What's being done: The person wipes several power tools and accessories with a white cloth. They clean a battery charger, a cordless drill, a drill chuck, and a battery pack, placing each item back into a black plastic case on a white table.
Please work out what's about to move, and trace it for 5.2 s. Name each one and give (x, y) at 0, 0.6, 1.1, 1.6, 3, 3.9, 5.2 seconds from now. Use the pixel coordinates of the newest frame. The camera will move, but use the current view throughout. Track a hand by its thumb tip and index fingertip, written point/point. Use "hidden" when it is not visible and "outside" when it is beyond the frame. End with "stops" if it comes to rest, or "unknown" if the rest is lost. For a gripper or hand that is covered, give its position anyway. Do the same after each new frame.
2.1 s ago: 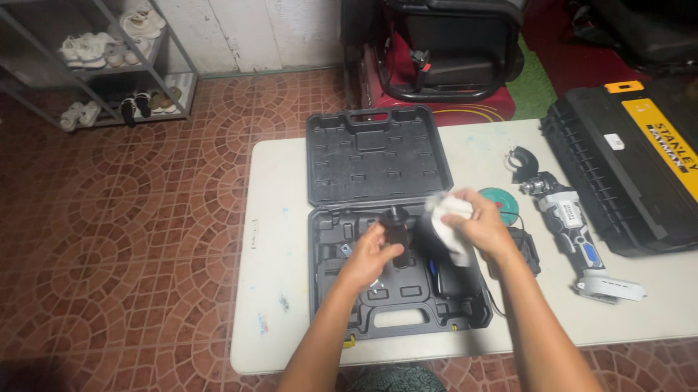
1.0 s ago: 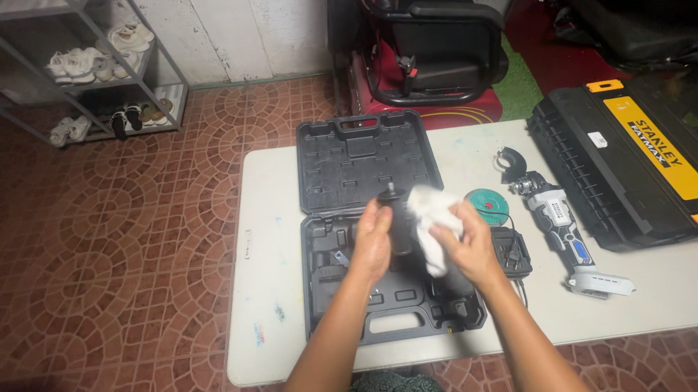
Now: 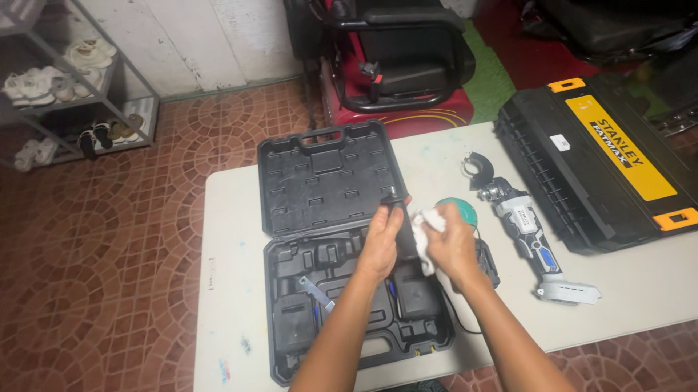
white cloth: (426, 232) (441, 206) (458, 234) (494, 193) (416, 246) (376, 278) (384, 226)
black grinder side handle: (400, 223) (414, 209) (435, 201) (452, 181) (438, 200) stops
flat metal wrench: (320, 296) (320, 296) (320, 296) (320, 296) (333, 306) (346, 284) (390, 198)
left hand: (399, 211)/(405, 197) (396, 200)/(407, 189) (426, 191)/(429, 186) (452, 192)/(452, 181) (327, 256)/(332, 243) (323, 263)/(327, 263) (383, 260)/(380, 250)
right hand: (424, 223)/(435, 213) (443, 225)/(443, 210) (464, 245)/(456, 231) (500, 202)/(488, 195) (426, 253)/(418, 238) (378, 288)/(378, 268) (381, 237)/(397, 204)

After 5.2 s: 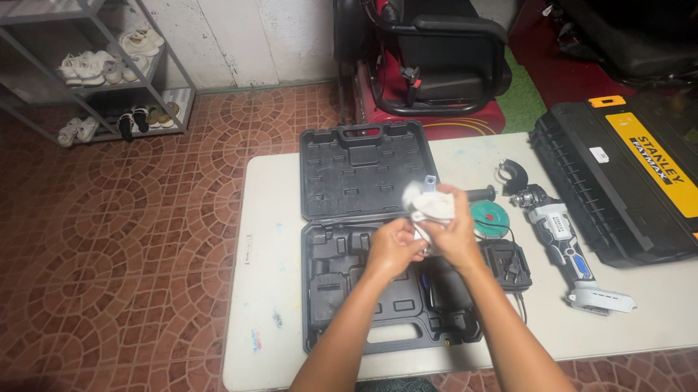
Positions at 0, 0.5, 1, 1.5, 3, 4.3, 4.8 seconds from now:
white cloth: (430, 209) (432, 214) (449, 195) (431, 207) (419, 266) (601, 254) (579, 248)
flat metal wrench: (429, 188) (429, 195) (410, 202) hidden (387, 199) (541, 252) (525, 252)
left hand: (423, 244)/(419, 235) (417, 236)/(415, 227) (404, 229)/(404, 219) (392, 198)/(400, 207) (387, 216)/(395, 199) (540, 277)/(546, 272) (545, 286)/(535, 270)
right hand: (426, 219)/(444, 189) (422, 213)/(436, 203) (437, 217)/(430, 186) (430, 213)/(430, 193) (418, 263)/(418, 240) (610, 259)/(608, 244) (595, 259)/(594, 241)

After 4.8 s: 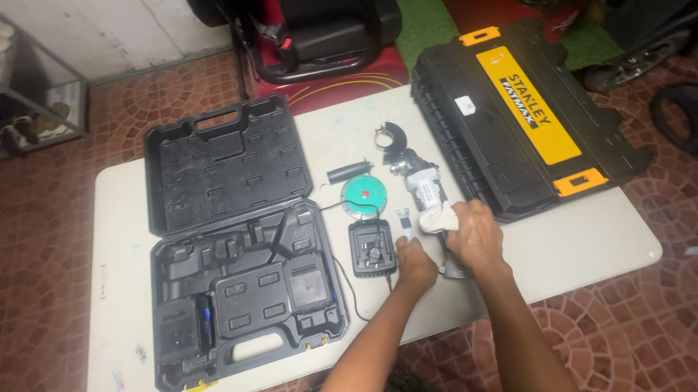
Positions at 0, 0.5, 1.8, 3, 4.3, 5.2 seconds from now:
white cloth: (438, 220) (361, 222) (174, 314) (224, 297) (140, 246) (181, 250)
flat metal wrench: (406, 225) (398, 241) stops
black and blue battery pack: (183, 329) (183, 329) (191, 339) (206, 316) (203, 261) (208, 264)
left hand: (424, 259)/(417, 242) (325, 251)/(321, 224) (184, 355)/(158, 291) (180, 358)/(174, 288) (195, 265)/(182, 242) (196, 280)/(173, 251)
right hand: (453, 230)/(452, 210) (382, 227)/(360, 199) (188, 326)/(166, 327) (221, 300)/(227, 285) (161, 256)/(152, 243) (198, 254)/(186, 247)

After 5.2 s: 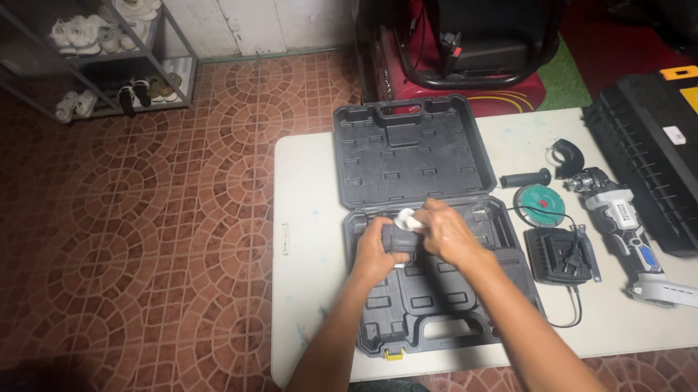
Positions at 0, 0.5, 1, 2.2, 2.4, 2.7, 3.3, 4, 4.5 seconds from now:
white cloth: (409, 220) (426, 234) (422, 211) (431, 192) (452, 218) (477, 180) (444, 228) (445, 212) (475, 202)
black and blue battery pack: (400, 240) (399, 236) (400, 238) (418, 227) (423, 233) (427, 225) (422, 234) stops
left hand: (409, 252)/(390, 220) (408, 251)/(388, 219) (407, 249)/(386, 221) (386, 205)/(421, 207) (386, 208)/(424, 207) (391, 198)/(427, 200) (392, 200)/(417, 193) (392, 198)/(418, 192) (405, 200)/(420, 195)
right hand: (426, 227)/(417, 218) (435, 232)/(427, 225) (424, 210)/(418, 199) (431, 200)/(429, 187) (455, 195)/(450, 194) (484, 185)/(483, 171) (460, 218)/(448, 205) (455, 225)/(439, 218) (468, 208)/(473, 193)

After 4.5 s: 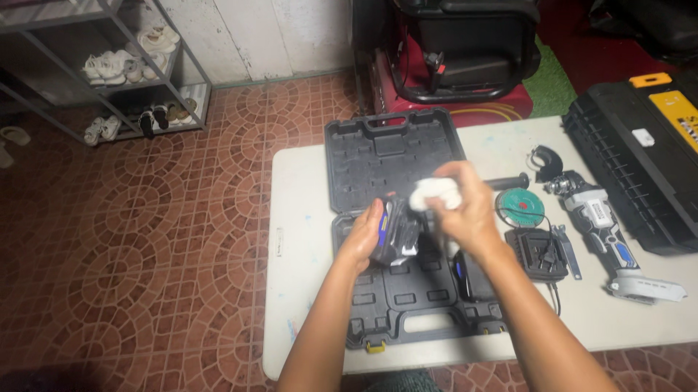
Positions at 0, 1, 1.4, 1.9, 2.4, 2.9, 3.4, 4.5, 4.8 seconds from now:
white cloth: (434, 198) (392, 237) (410, 250) (397, 248) (402, 230) (409, 218) (396, 232) (404, 251) (399, 253)
black and blue battery pack: (397, 231) (383, 223) (387, 220) (383, 219) (378, 215) (386, 214) (381, 211) (389, 215) (388, 216)
left hand: (377, 200)/(394, 197) (370, 200)/(378, 192) (373, 196)/(377, 187) (375, 196)/(374, 184) (366, 193)/(363, 179) (377, 197)/(369, 181) (368, 195)/(364, 177) (379, 201)/(374, 180) (377, 203)/(372, 181)
right hand: (429, 204)/(432, 190) (405, 237)/(395, 227) (415, 242)/(403, 227) (396, 225)/(410, 220) (403, 225)/(405, 219) (408, 199)/(421, 202) (400, 240)/(391, 221) (400, 237)/(411, 235) (399, 234)/(404, 229)

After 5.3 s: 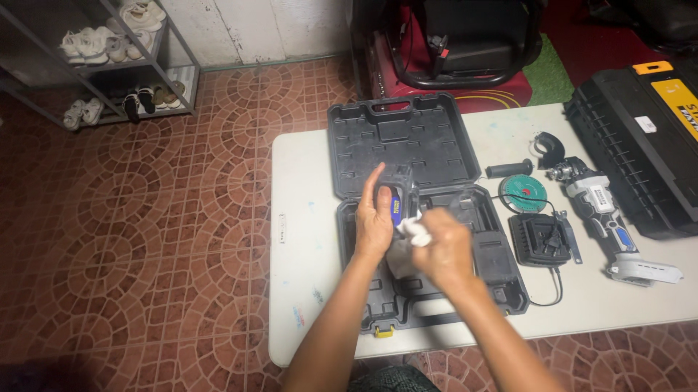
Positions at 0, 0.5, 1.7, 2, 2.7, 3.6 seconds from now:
white cloth: (408, 240) (406, 229) (435, 218) (413, 200) (416, 198) (460, 226)
left hand: (387, 187)/(382, 167) (396, 196)/(401, 176) (373, 200)/(386, 183) (379, 191)/(395, 189) (381, 181)/(389, 176) (370, 178)/(392, 177)
right hand: (417, 227)/(426, 228) (421, 230)/(420, 215) (445, 208)/(428, 200) (439, 207)/(427, 196) (431, 215)/(424, 203) (471, 200)/(463, 192)

